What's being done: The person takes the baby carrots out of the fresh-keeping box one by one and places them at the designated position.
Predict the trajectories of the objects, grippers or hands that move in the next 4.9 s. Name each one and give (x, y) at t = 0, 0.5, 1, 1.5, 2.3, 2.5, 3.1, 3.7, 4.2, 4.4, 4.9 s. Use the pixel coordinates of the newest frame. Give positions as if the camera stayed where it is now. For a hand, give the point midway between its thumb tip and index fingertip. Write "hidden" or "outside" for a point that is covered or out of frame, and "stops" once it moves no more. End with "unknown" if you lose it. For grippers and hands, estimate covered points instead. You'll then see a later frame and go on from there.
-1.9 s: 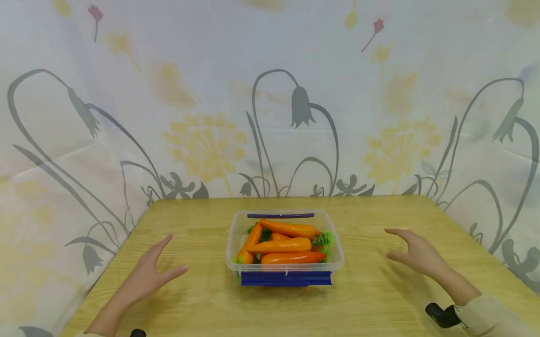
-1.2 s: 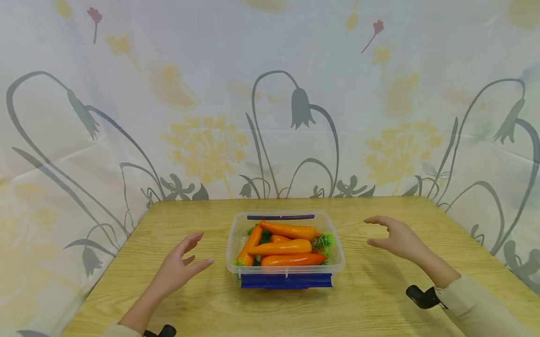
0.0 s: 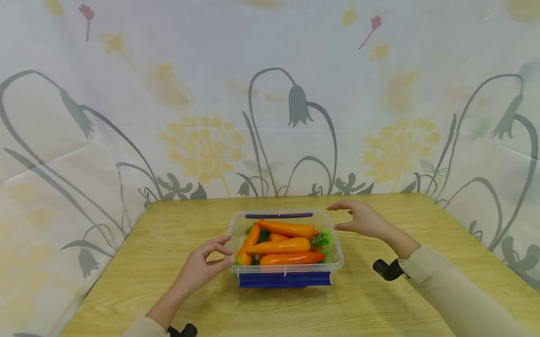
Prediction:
orange carrot with green leaves: (292, 229) (292, 229) (292, 229) (292, 229) (289, 226) (289, 221) (298, 210) (313, 199) (332, 196) (337, 199) (345, 208)
right hand: (333, 217) (314, 215) (296, 214) (293, 226) (293, 226) (294, 222) (303, 211) (316, 201) (334, 196) (340, 198) (348, 206)

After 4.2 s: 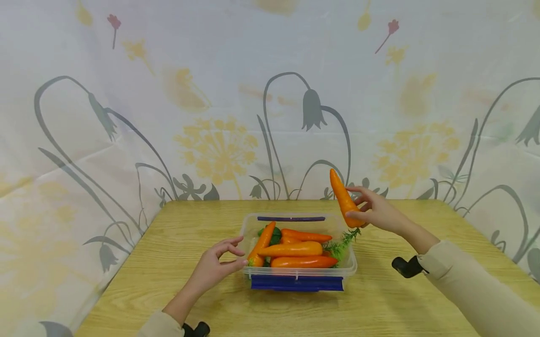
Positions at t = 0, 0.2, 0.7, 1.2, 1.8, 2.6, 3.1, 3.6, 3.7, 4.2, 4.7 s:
orange carrot with green leaves: (345, 199) (351, 203) (359, 213) (356, 230) (352, 239) (350, 246) stops
right hand: (347, 201) (353, 203) (362, 211) (361, 226) (355, 235) (360, 225) (348, 219) (330, 226) (327, 229) (313, 235) (300, 246)

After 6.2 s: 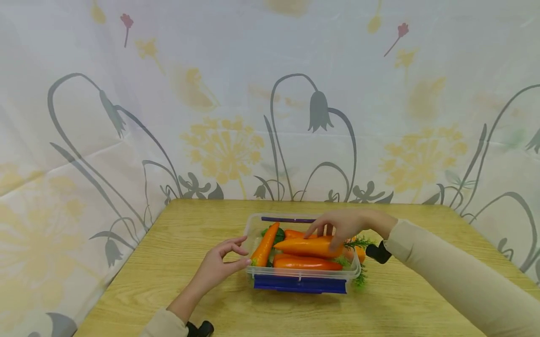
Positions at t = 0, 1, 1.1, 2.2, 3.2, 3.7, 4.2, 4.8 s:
orange carrot with green leaves: (312, 246) (340, 235) (344, 233) (365, 234) (366, 244) stops
right hand: (318, 243) (345, 234) (347, 233) (371, 232) (369, 240) (373, 229) (365, 219) (350, 211)

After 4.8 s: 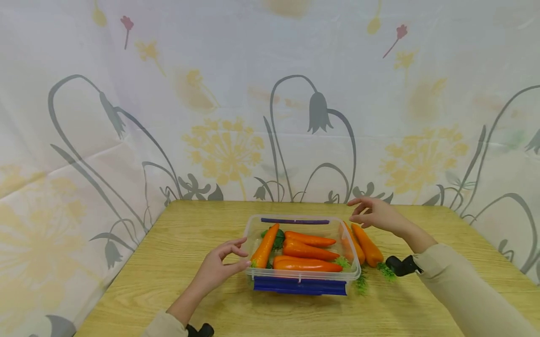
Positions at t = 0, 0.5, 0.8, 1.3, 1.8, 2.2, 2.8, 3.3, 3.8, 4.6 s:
orange carrot with green leaves: (266, 247) (266, 247) (266, 247) (266, 247) (266, 247) (266, 247) (264, 250) (264, 248) (268, 246) (289, 234)
right hand: (350, 211) (335, 213) (324, 214) (302, 222) (285, 232) (273, 239) (269, 248) (267, 248) (274, 241) (295, 229)

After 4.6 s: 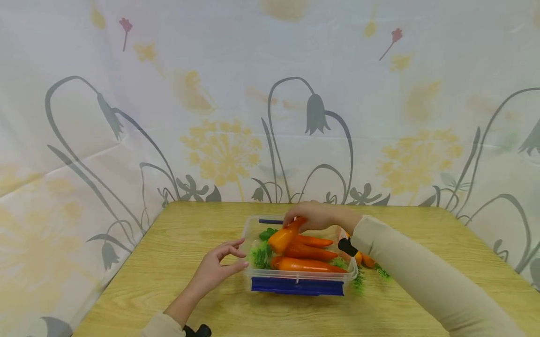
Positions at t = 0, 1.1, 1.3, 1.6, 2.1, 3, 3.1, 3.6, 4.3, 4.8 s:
orange carrot with green leaves: (287, 235) (327, 219) (332, 218) (344, 219) (360, 228) (372, 241) (371, 241) (368, 235) stops
right hand: (293, 230) (332, 216) (339, 216) (349, 217) (364, 223) (377, 239) (377, 239) (382, 238) (361, 220) (339, 215)

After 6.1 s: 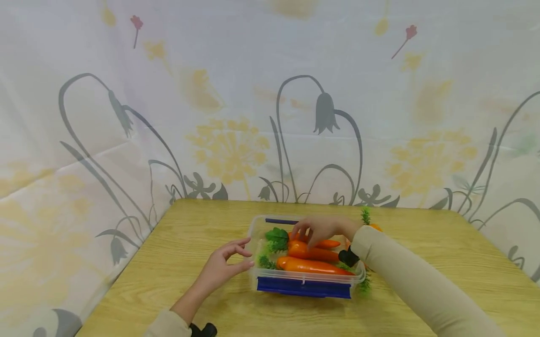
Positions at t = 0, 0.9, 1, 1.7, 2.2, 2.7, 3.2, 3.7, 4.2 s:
red-orange carrot with green leaves: (312, 253) (314, 249) (314, 248) (322, 234) (337, 231) (352, 232) (367, 237) (387, 241) (395, 246)
right hand: (301, 243) (301, 247) (301, 245) (309, 225) (323, 217) (342, 216) (361, 218) (382, 221) (392, 226)

